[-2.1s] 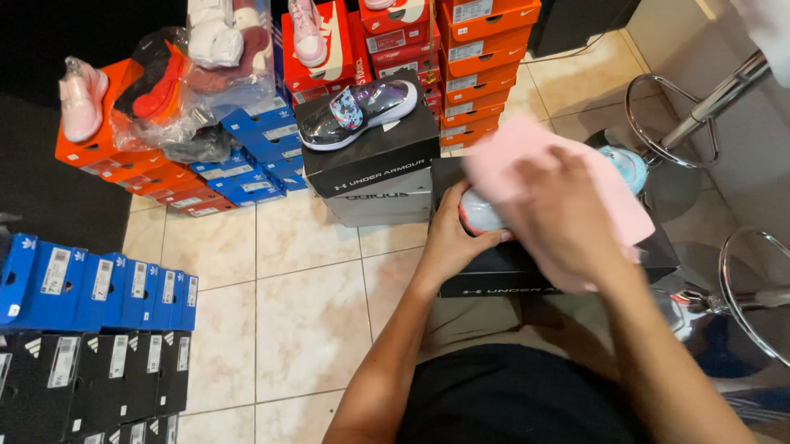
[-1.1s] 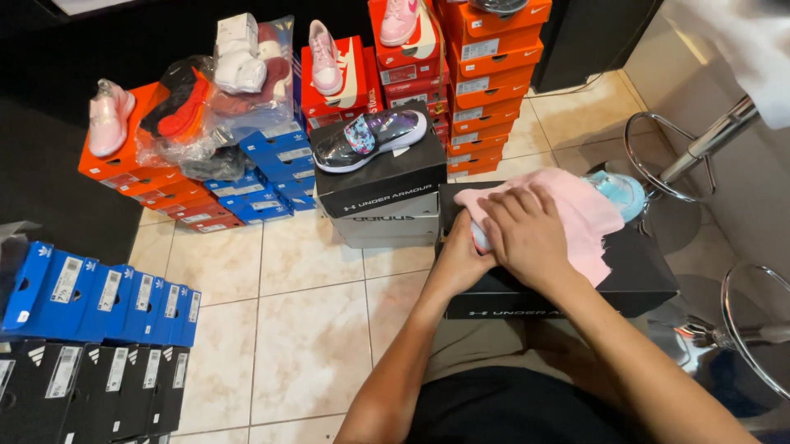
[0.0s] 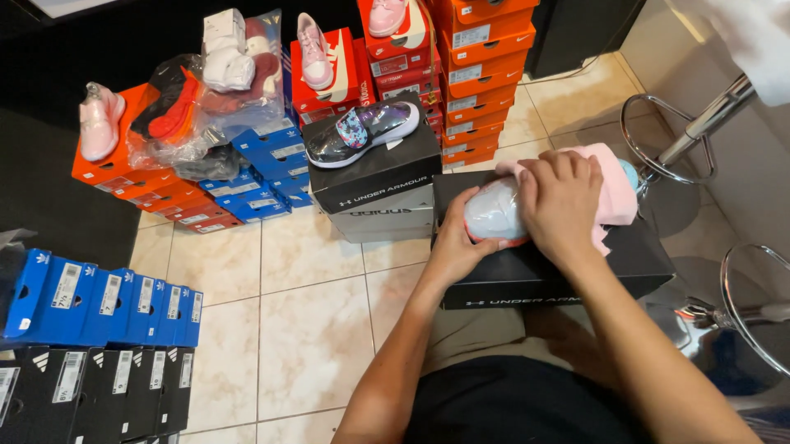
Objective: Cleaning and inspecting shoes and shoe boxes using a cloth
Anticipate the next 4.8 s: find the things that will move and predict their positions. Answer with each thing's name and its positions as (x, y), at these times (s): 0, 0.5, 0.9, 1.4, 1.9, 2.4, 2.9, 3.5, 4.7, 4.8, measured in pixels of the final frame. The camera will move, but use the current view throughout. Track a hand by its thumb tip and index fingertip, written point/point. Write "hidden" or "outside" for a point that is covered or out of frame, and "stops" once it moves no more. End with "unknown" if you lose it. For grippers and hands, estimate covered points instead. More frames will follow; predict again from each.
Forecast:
pink cloth: (599, 185) (579, 183) (691, 231) (678, 205) (685, 200) (642, 230) (533, 212) (555, 206) (541, 223) (538, 222)
grey and light blue sneaker: (543, 201) (537, 203) (540, 152) (541, 152) (568, 169) (561, 217) (577, 190) (557, 208) (544, 214) (545, 212)
left hand: (507, 246)/(477, 190) (496, 241)/(468, 196) (436, 201)/(468, 204) (439, 203)/(492, 219) (446, 206)/(508, 234) (455, 199)/(498, 201) (465, 202)/(479, 201) (463, 201)/(482, 191) (511, 260)/(468, 206) (512, 259)/(467, 200)
right hand: (521, 172)/(520, 163) (604, 192)/(606, 154) (677, 173)/(681, 167) (778, 191)/(733, 150) (789, 186)/(741, 122) (668, 207)/(677, 155) (487, 246)/(474, 211) (552, 208)/(542, 169) (505, 210)/(509, 190) (497, 217)/(502, 195)

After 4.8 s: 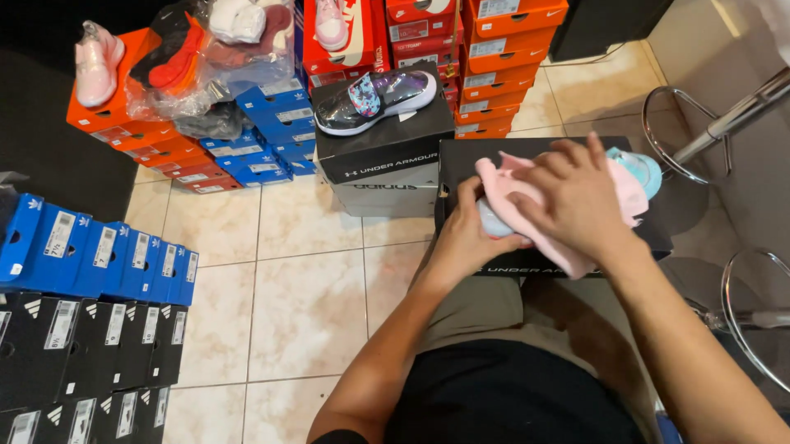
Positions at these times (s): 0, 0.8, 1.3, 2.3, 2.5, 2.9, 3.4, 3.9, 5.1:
pink cloth: (555, 207) (597, 210) (583, 202) (606, 197) (681, 157) (530, 199) (553, 167) (582, 181) (556, 198)
grey and light blue sneaker: (565, 197) (523, 164) (415, 110) (421, 117) stops
black Under Armour shoe box: (552, 212) (552, 212) (552, 212) (544, 199) (553, 200) (555, 196) (535, 207) (537, 202) (586, 202)
left hand: (527, 242)/(484, 179) (478, 206)/(434, 179) (386, 160)/(347, 147) (453, 219)/(438, 201) (457, 225)/(449, 192) (461, 216)/(446, 187) (458, 219)/(453, 188) (458, 219)/(453, 188) (464, 211)/(449, 193)
right hand: (514, 199)/(521, 176) (598, 178)/(608, 151) (575, 199)/(594, 161) (643, 174)/(645, 171) (748, 154)/(751, 135) (481, 208)/(483, 164) (603, 139)/(606, 144) (586, 181)/(578, 179) (518, 179)/(535, 152)

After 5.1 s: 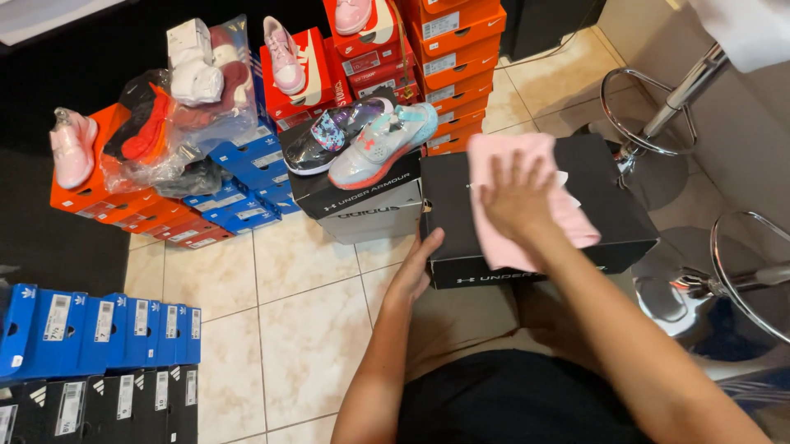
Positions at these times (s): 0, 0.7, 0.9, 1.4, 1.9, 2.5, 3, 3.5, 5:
pink cloth: (525, 201) (566, 217) (486, 253) (604, 242) (492, 249) (615, 238) (525, 197) (438, 246) (456, 241)
black Under Armour shoe box: (537, 210) (545, 220) (550, 239) (550, 245) (555, 245) (547, 253) (503, 208) (488, 224) (487, 211)
left hand: (438, 230)/(424, 213) (454, 261)/(438, 221) (448, 284)/(429, 237) (451, 255)/(429, 223) (444, 248)/(421, 223) (438, 264)/(425, 240) (414, 228)/(391, 204) (409, 302)/(374, 274) (401, 278)/(370, 267)
right hand: (485, 190)/(498, 161) (521, 201)/(538, 170) (444, 252)/(442, 214) (555, 228)/(572, 190) (446, 244)/(454, 205) (558, 234)/(580, 185) (503, 241)/(498, 194) (402, 275)/(377, 227) (418, 256)/(399, 226)

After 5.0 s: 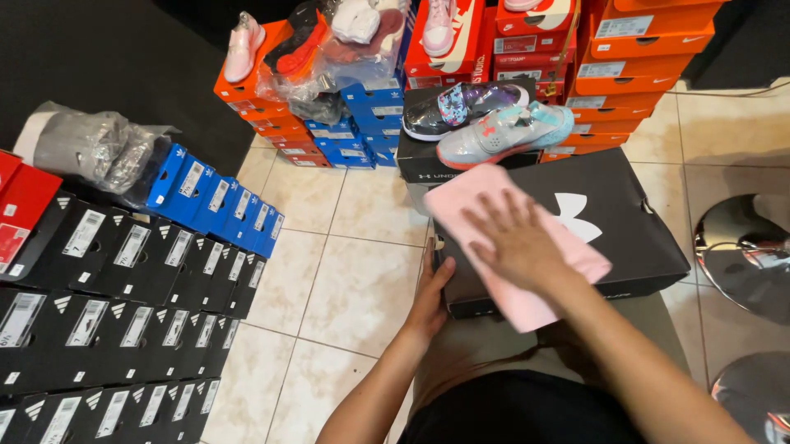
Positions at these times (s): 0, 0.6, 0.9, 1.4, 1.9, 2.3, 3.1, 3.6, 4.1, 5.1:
pink cloth: (515, 247) (532, 233) (521, 235) (541, 226) (612, 213) (495, 243) (627, 218) (648, 199) (532, 255) (504, 287)
black Under Armour shoe box: (558, 232) (553, 226) (553, 226) (551, 225) (546, 230) (553, 227) (576, 246) (571, 244) (580, 244) (569, 273)
left hand: (452, 258)/(429, 238) (456, 250)/(436, 232) (459, 251)/(438, 231) (457, 249)/(437, 231) (455, 256)/(444, 231) (452, 256)/(441, 233) (494, 335)/(452, 260) (495, 321)/(443, 247) (489, 267)/(439, 227) (483, 373)/(488, 355)
right hand: (474, 246)/(468, 212) (489, 228)/(500, 192) (483, 237)/(475, 203) (494, 218)/(510, 184) (567, 199)/(575, 165) (457, 241)/(451, 206) (648, 216)/(607, 181) (636, 205)/(626, 176) (504, 279)/(490, 239) (502, 332)/(488, 296)

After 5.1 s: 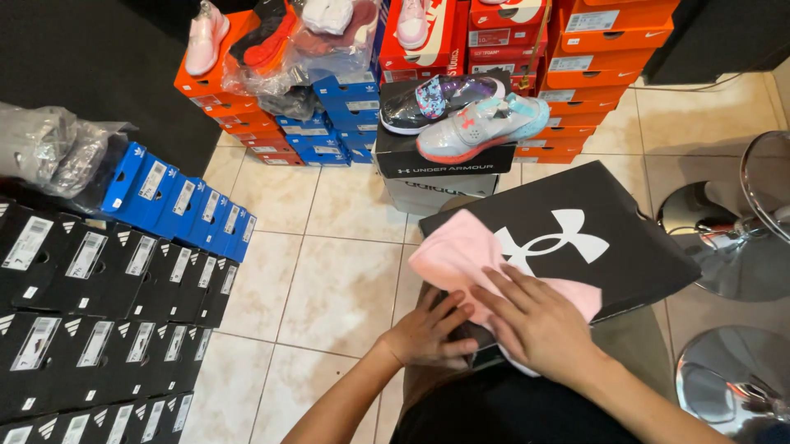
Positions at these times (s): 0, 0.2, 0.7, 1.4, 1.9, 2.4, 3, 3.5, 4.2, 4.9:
pink cloth: (494, 274) (534, 242) (557, 197) (553, 189) (449, 215) (577, 201) (561, 186) (592, 206) (646, 196) (600, 140)
black Under Armour shoe box: (555, 259) (534, 270) (498, 230) (495, 228) (500, 219) (467, 215) (516, 240) (521, 216) (538, 206) (508, 211)
left hand: (471, 361)/(477, 343) (502, 376)/(496, 311) (420, 283)/(371, 208) (431, 296)/(373, 207) (419, 293)/(379, 214) (368, 279)/(351, 219) (454, 301)/(419, 211) (529, 268)/(509, 147) (499, 243)/(467, 153) (459, 212)/(410, 164)
right hand: (492, 320)/(478, 283) (574, 256)/(574, 270) (555, 216)/(543, 178) (544, 216)/(530, 181) (448, 259)/(430, 237) (615, 184)/(577, 177) (603, 220)/(563, 194) (585, 171)/(575, 171) (645, 157)/(629, 169) (662, 133)/(628, 141)

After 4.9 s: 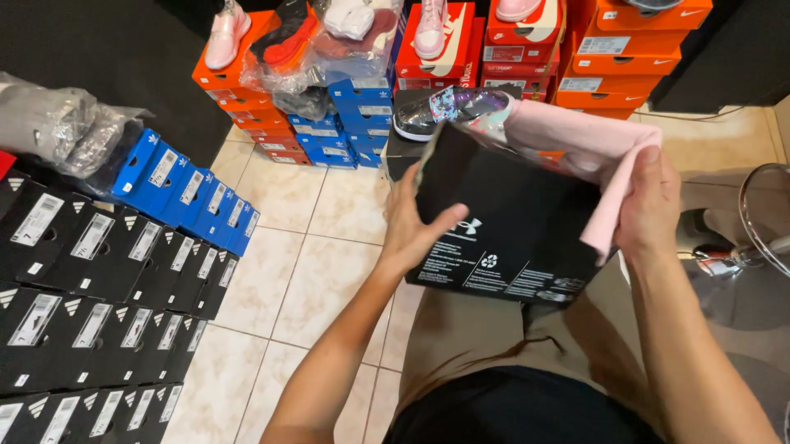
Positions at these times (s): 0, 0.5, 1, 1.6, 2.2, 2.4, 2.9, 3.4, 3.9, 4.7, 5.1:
pink cloth: (599, 154) (524, 226) (445, 240) (439, 249) (524, 218) (447, 243) (538, 213) (565, 207) (448, 239) (505, 221) (514, 216)
black Under Armour shoe box: (509, 216) (490, 235) (500, 227) (501, 234) (502, 232) (507, 231) (503, 231) (503, 234) (507, 227) stops
left hand: (462, 212)/(418, 165) (408, 217)/(397, 238) (414, 221)/(394, 231) (400, 226)/(402, 242) (420, 223)/(403, 223) (415, 238)/(402, 240) (426, 228)/(401, 225) (432, 232)/(402, 226) (414, 230)/(403, 233) (427, 237)/(403, 232) (433, 238)/(407, 228)
right hand: (657, 151)/(625, 158) (507, 241)/(495, 216) (429, 263)/(412, 235) (420, 265)/(408, 233) (485, 226)/(485, 195) (426, 262)/(409, 234) (496, 216)/(506, 186) (533, 206)/(534, 180) (424, 253)/(410, 225) (470, 230)/(471, 198) (487, 225)/(476, 196)

